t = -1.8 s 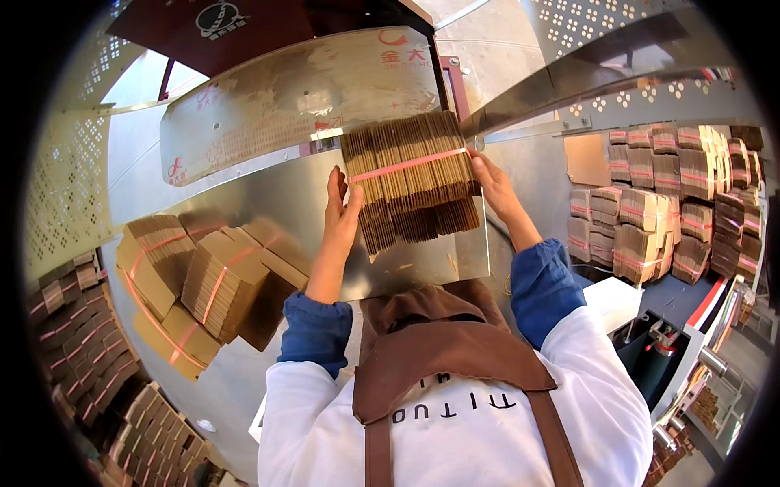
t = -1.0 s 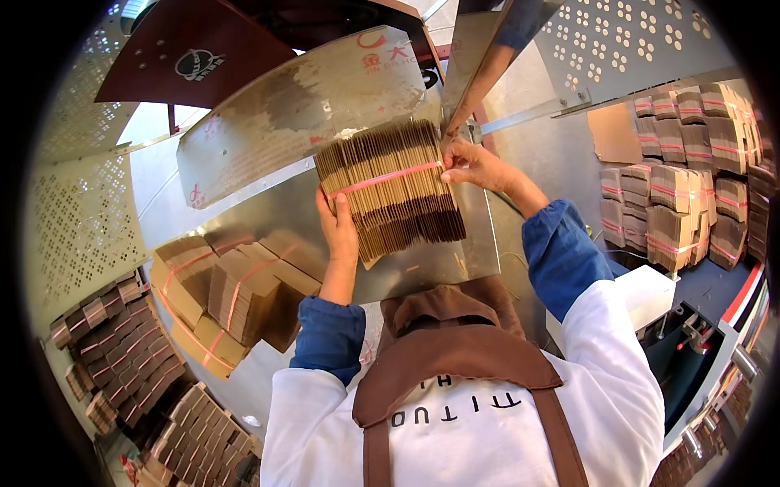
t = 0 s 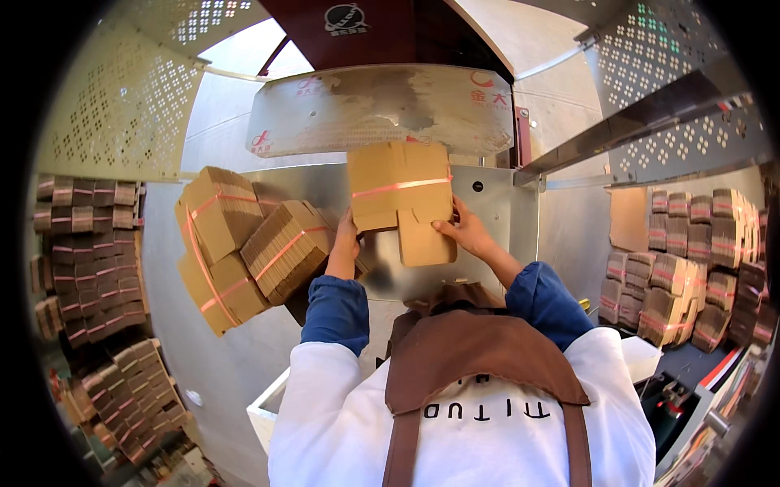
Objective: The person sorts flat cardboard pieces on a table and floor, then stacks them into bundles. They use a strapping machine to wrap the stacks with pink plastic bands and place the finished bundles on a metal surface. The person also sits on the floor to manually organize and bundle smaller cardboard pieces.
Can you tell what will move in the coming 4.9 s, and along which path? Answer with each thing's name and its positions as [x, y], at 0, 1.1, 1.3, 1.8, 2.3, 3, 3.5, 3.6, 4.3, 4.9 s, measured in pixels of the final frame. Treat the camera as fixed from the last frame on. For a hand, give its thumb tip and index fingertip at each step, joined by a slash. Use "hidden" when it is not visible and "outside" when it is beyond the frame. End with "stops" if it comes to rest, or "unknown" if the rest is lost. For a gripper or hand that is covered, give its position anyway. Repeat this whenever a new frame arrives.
strapped bundle of cardboard blanks: [401, 197] [470, 202] [491, 206] [481, 219] [473, 207] [518, 209] stops
strapped bundle of cardboard blanks: [290, 252] [290, 252] [290, 252] [290, 252] [290, 252] [290, 252] [290, 252] [290, 252] [334, 234] [353, 237]
left hand: [355, 205]/[358, 203] [435, 186]/[412, 173] [466, 200]/[447, 171] [501, 282]/[511, 269] [444, 234]/[431, 230] [515, 251]/[499, 227] [438, 257]/[419, 240] [370, 281]/[349, 272] [305, 284]/[290, 273] [308, 254]/[298, 241]
right hand: [435, 224]/[448, 193] [532, 198]/[506, 212] [542, 217]/[505, 219] [552, 247]/[535, 246] [528, 233]/[527, 223] [553, 256]/[555, 241] [569, 241]/[579, 220] [518, 242]/[524, 214] [360, 171]/[357, 182] [437, 212]/[427, 225]

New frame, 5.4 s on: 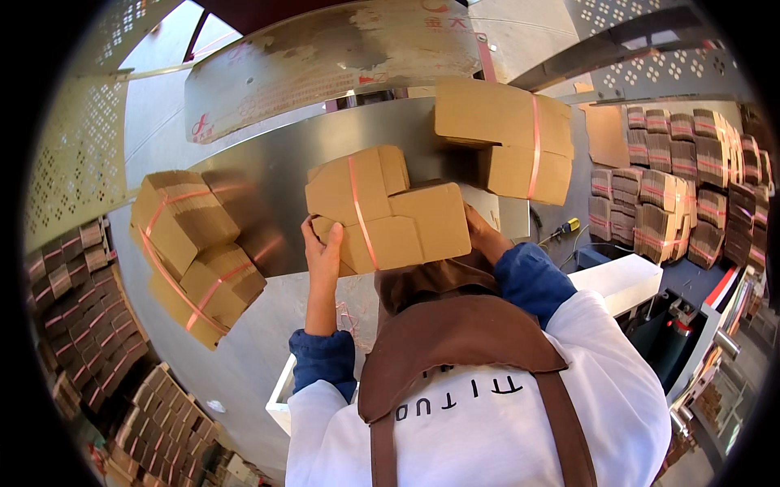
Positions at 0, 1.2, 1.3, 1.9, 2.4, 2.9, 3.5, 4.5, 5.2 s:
strapped bundle of cardboard blanks: [509, 140] [558, 141] [546, 142] [532, 206] stops
strapped bundle of cardboard blanks: [384, 213] [503, 167] [503, 168] [470, 168] [486, 167] [331, 196] [324, 206] [368, 199] hidden
left hand: [337, 222]/[318, 211] [469, 160]/[447, 139] [470, 158]/[446, 136] [430, 166]/[414, 151] [441, 162]/[431, 150] [269, 218]/[281, 211] [324, 224]/[304, 206] [474, 236]/[472, 231] [523, 178]/[527, 164]
right hand: [454, 196]/[440, 196] [607, 175]/[598, 166] [587, 171]/[581, 163] [548, 167]/[546, 167] [556, 172]/[531, 170] [405, 169]/[401, 174] [455, 249]/[451, 250] [484, 248]/[480, 249] [521, 223]/[516, 223]

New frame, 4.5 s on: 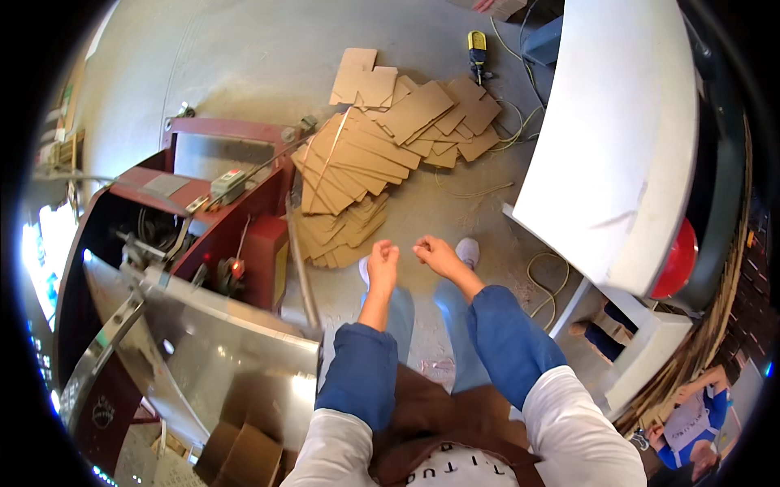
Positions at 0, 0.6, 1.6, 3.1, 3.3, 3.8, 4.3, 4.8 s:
small stack of cardboard blanks: [362, 80] [362, 80] [387, 81] [437, 132] [402, 109] [403, 120] [417, 134] [404, 170]
flat cardboard blanks: [414, 112] [414, 112] [455, 131] [455, 111] [449, 126] [456, 112] [423, 133] hidden
left hand: [394, 249]/[388, 242] [360, 105]/[339, 94] [367, 86]/[358, 84] [401, 127]/[403, 122] [370, 118]/[371, 114] [387, 122]/[381, 115] [397, 138]/[407, 134] [379, 178]/[383, 172]
right hand: [415, 249]/[417, 248] [432, 132]/[430, 136] [479, 133]/[478, 134] [470, 131]/[466, 126] [472, 130]/[469, 124] [467, 118]/[471, 110] [408, 149]/[410, 142] [497, 119]/[507, 124]

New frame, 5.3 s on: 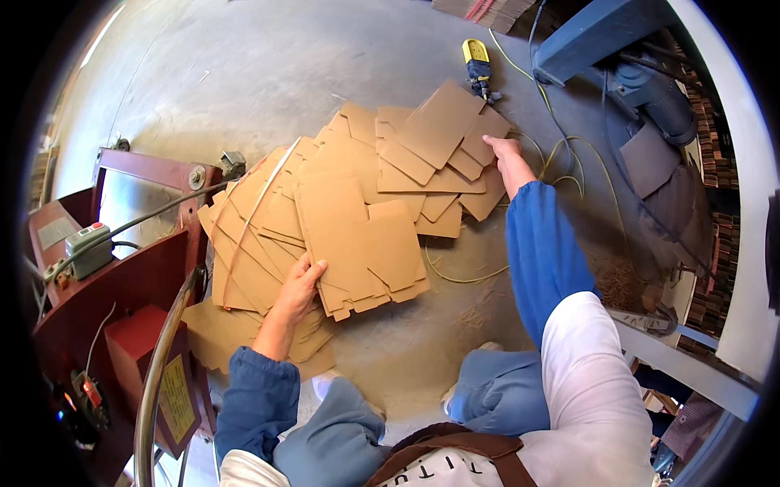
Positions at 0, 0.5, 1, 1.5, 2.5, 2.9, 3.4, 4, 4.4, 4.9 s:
small stack of cardboard blanks: [361, 246] [370, 254] [376, 246] [367, 257] [341, 226] [304, 190] [390, 288] [419, 265] [436, 304] [419, 322]
flat cardboard blank: [447, 129] [437, 107] [383, 244] hidden hidden hidden hidden hidden hidden hidden
flat cardboard blank: hidden hidden [435, 136] [442, 129] [456, 95] [540, 95] [397, 254] hidden hidden hidden
left hand: [323, 261]/[330, 251] [325, 256]/[334, 244] [327, 242]/[348, 242] [338, 262]/[344, 252] [321, 252]/[322, 234] [298, 215]/[291, 183] [342, 227]/[360, 207] [402, 275]/[388, 253] [405, 300]/[395, 279] [246, 280]/[212, 259]
right hand: [482, 133]/[488, 139] [496, 102]/[492, 95] [438, 265]/[434, 259] [446, 151]/[434, 130] [501, 113]/[504, 113] [601, 81]/[596, 72] [365, 123]/[367, 136] [457, 260]/[470, 251] [486, 286]/[499, 285] [332, 210]/[331, 188]

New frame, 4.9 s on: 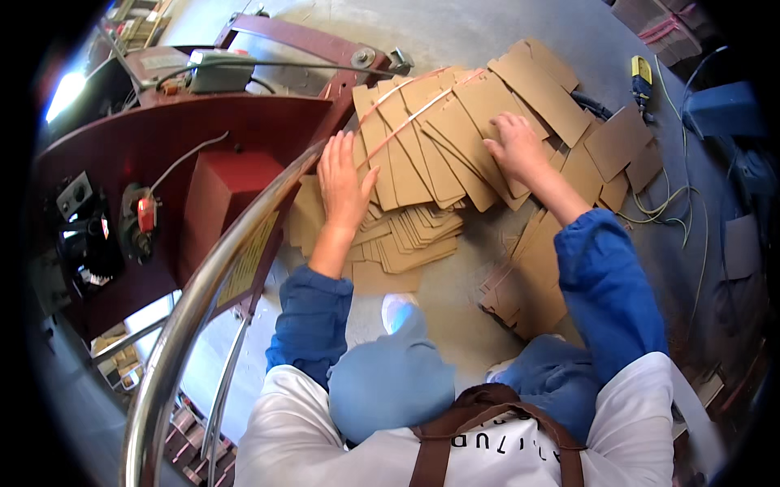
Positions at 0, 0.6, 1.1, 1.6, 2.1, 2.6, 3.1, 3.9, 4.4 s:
pink plastic band: [408, 119] [409, 63] [448, 71] stops
fanned bunch of cardboard blanks: [461, 140] [462, 133] [460, 136] [482, 99] [483, 139] [482, 135] [499, 132] [466, 228] [568, 169]
left hand: [377, 171]/[353, 136] [376, 64]/[363, 52] [365, 150]/[348, 149] [444, 105]/[448, 103] [435, 144]/[436, 140] [428, 148]/[410, 137] [473, 110]/[455, 100] [412, 208]/[428, 202] [499, 206]/[504, 189]
right hand: [489, 143]/[494, 124] [505, 153]/[511, 135] [526, 120]/[544, 87] [534, 99]/[553, 78] [509, 141]/[520, 120] [553, 85]/[574, 74] [523, 119]/[541, 100] [494, 198]/[519, 171] [624, 200]/[621, 158]

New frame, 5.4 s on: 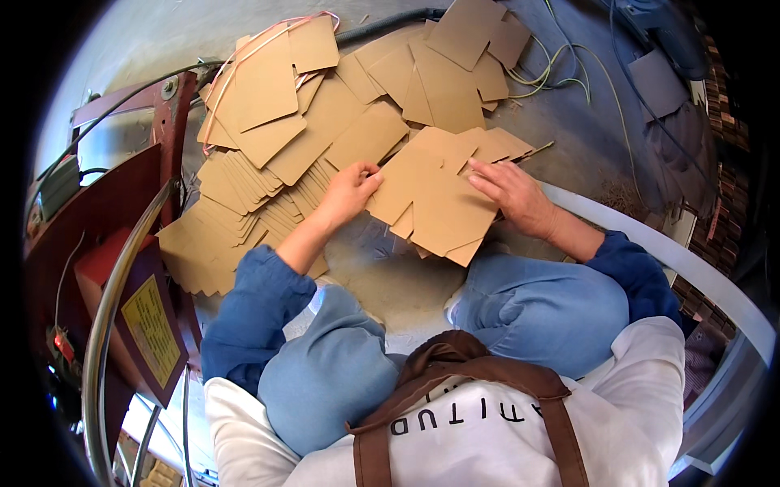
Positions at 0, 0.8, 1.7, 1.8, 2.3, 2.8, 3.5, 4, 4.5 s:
fanned bunch of cardboard blanks: [441, 192] [454, 98] [447, 206] [449, 207] [442, 209] [442, 209] [442, 209] [442, 209] hidden
loose bunch of cardboard blanks: [475, 39] [475, 39] [475, 39] [475, 39] [474, 26] [463, 59] [440, 70] [443, 61] [471, 215]
left hand: [381, 175]/[378, 173] [406, 140]/[408, 120] [430, 215]/[419, 196] [425, 216]/[409, 198] [416, 97]/[406, 91] [435, 80]/[421, 81] [394, 55]/[369, 47] [414, 45]/[403, 50] [403, 180]/[414, 168]
right hand: [491, 206]/[472, 181] [540, 162]/[555, 115] [499, 201]/[500, 203] [506, 154]/[510, 159] [517, 39]/[515, 46] [509, 74]/[507, 79] [474, 103]/[469, 112] [508, 71]/[491, 77] [537, 212]/[534, 197]

